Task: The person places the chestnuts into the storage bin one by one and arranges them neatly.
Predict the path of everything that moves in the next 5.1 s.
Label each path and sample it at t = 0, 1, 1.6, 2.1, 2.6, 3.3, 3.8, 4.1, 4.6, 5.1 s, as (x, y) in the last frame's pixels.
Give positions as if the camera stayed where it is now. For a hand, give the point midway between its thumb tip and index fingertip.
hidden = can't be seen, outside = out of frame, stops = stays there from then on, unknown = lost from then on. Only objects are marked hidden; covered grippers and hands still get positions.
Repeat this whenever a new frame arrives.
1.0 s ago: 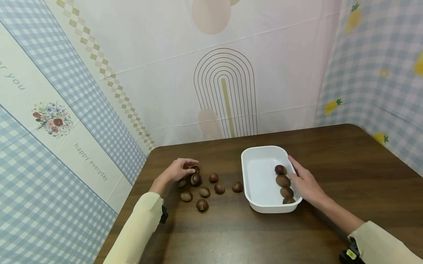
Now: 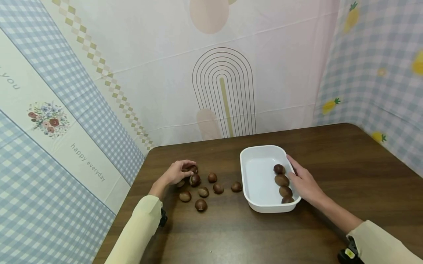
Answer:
brown chestnut: (193, 169) (208, 153) (232, 142) (253, 144) (264, 150) (270, 156) (273, 160) (275, 162) stops
left hand: (196, 168) (213, 152) (237, 141) (258, 143) (268, 147) (274, 155) (277, 157) (277, 157) (274, 154) (262, 147)

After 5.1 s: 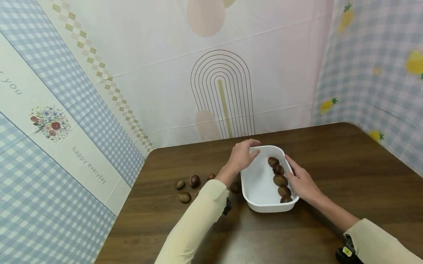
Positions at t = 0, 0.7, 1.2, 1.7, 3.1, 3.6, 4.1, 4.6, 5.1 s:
brown chestnut: (236, 188) (236, 188) (236, 188) (235, 186) (241, 165) (255, 170) (264, 178) (271, 190) (273, 195)
left hand: (261, 146) (231, 153) (237, 173) (239, 185) (245, 164) (258, 169) (268, 176) (274, 188) (277, 192)

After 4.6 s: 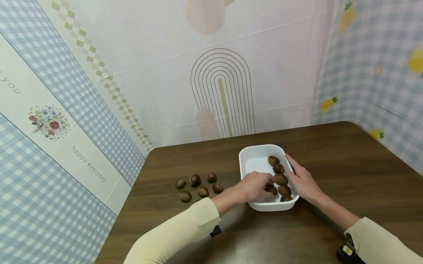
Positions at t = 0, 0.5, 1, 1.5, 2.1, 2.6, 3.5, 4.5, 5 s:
brown chestnut: (272, 190) (274, 196) stops
brown chestnut: (211, 177) (211, 177) (211, 177) (211, 177) (211, 177) (211, 177) (212, 178) (215, 168) (223, 160)
left hand: (275, 189) (278, 193) (274, 178) (240, 150) (216, 156) (215, 166) (217, 175) (220, 167) (229, 159)

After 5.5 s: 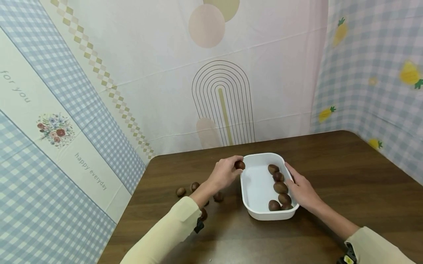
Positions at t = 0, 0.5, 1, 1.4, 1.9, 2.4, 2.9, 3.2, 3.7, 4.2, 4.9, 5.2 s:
brown chestnut: (240, 165) (259, 174) (264, 182) (270, 189) (272, 193) stops
left hand: (245, 163) (263, 172) (267, 182) (272, 192) (276, 191) (269, 182) (250, 169) (239, 166) (227, 174) (224, 187) (223, 195) (224, 194)

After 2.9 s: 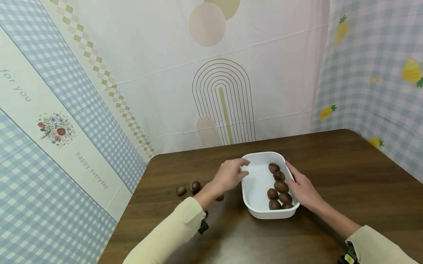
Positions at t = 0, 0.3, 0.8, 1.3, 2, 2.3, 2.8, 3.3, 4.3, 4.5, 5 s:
brown chestnut: (220, 197) (220, 197) (220, 197) (220, 197) (220, 195) (220, 194) (222, 189) (226, 185) (232, 175) (234, 174) (239, 173)
left hand: (251, 168) (239, 165) (227, 173) (224, 186) (223, 194) (224, 192) (226, 189) (230, 183) (237, 174) (239, 173) (244, 172)

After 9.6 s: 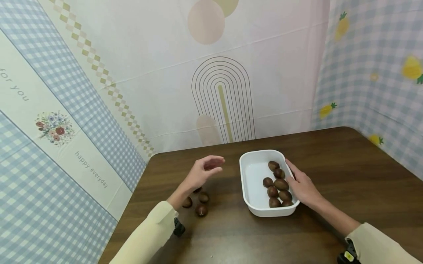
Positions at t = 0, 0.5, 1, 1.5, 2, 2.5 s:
left hand: (224, 164) (203, 174) (196, 181) (197, 182) stops

